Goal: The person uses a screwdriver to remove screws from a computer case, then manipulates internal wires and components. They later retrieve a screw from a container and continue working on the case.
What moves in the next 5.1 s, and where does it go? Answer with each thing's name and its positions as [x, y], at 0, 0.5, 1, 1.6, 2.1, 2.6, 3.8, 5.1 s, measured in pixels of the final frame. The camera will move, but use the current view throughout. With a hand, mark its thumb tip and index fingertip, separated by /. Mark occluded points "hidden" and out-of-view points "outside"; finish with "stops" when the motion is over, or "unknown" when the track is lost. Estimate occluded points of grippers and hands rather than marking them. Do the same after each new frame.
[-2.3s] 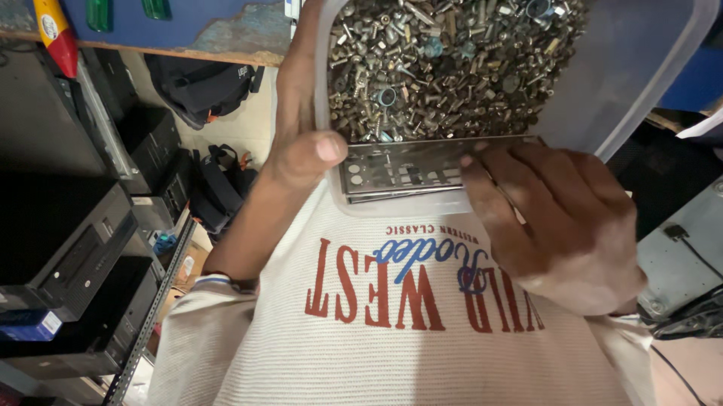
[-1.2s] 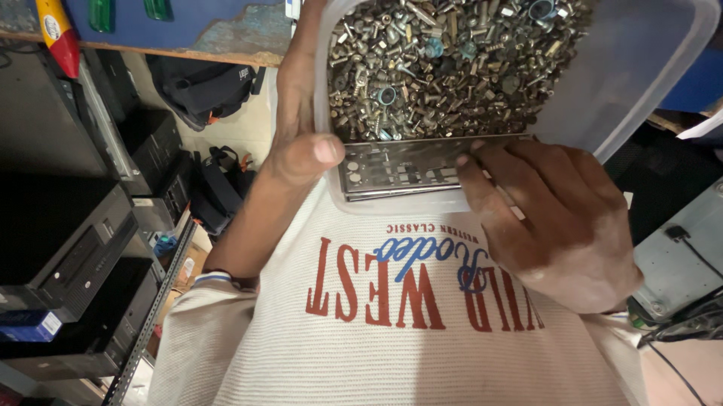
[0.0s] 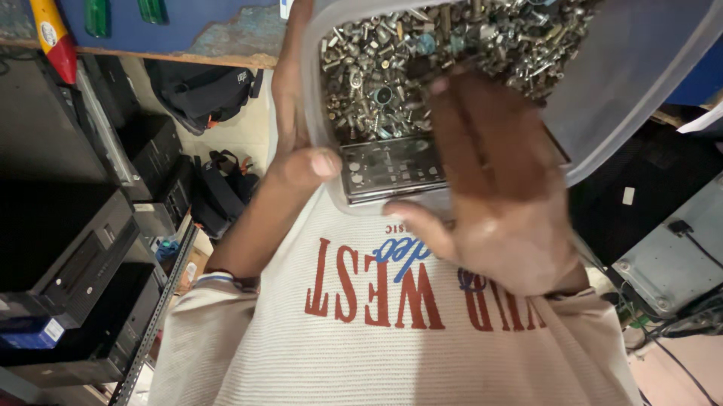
clear plastic container of screws: [486, 79] [492, 78] [482, 82] [484, 90] [499, 69] [500, 46] [467, 74] [405, 26]
stack of metal I/O shield plates: [429, 165] [503, 149] [437, 163] [435, 169] [426, 170] [425, 170] [458, 158] [391, 80]
left hand: [340, 157]/outside [340, 154]/outside [335, 158]/outside [350, 167]/outside [366, 158]/outside [378, 149]/outside [383, 143]/outside [345, 45]/outside
right hand: [377, 210]/[442, 94] [372, 227]/[402, 156] [397, 229]/[443, 164] [398, 238]/[444, 168] [452, 155]/[442, 146] [440, 143]/[429, 136] [524, 97]/[513, 106] [435, 49]/[438, 43]

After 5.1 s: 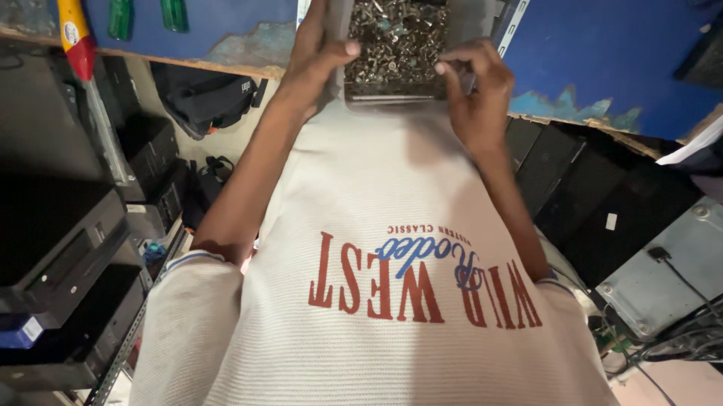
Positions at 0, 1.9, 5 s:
clear plastic container of screws: [412, 39] [404, 48] [645, 79]
stack of metal I/O shield plates: [395, 89] [390, 61] [646, 73]
left hand: [355, 53]/outside outside outside
right hand: [439, 62]/[443, 57] [462, 74]/[460, 54] [616, 129]/[596, 126]

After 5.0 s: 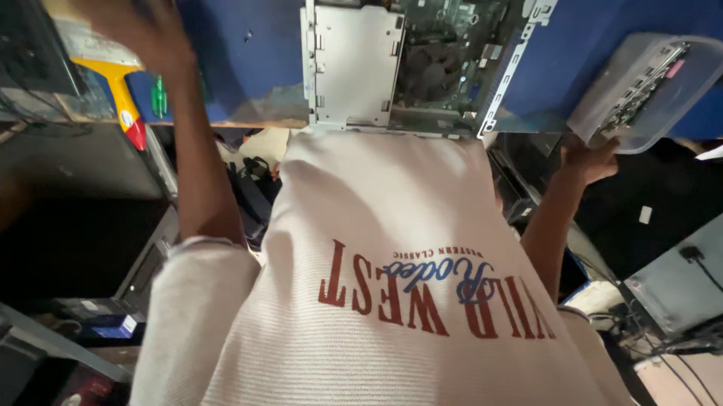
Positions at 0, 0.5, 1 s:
paintbrush with yellow and red handle: [113, 70] [120, 51] [317, 63]
left hand: outside [143, 77]/[116, 81] [317, 108]/[306, 87]
right hand: [629, 129]/[611, 123] [642, 133]/[615, 132] [402, 148]/[409, 91]

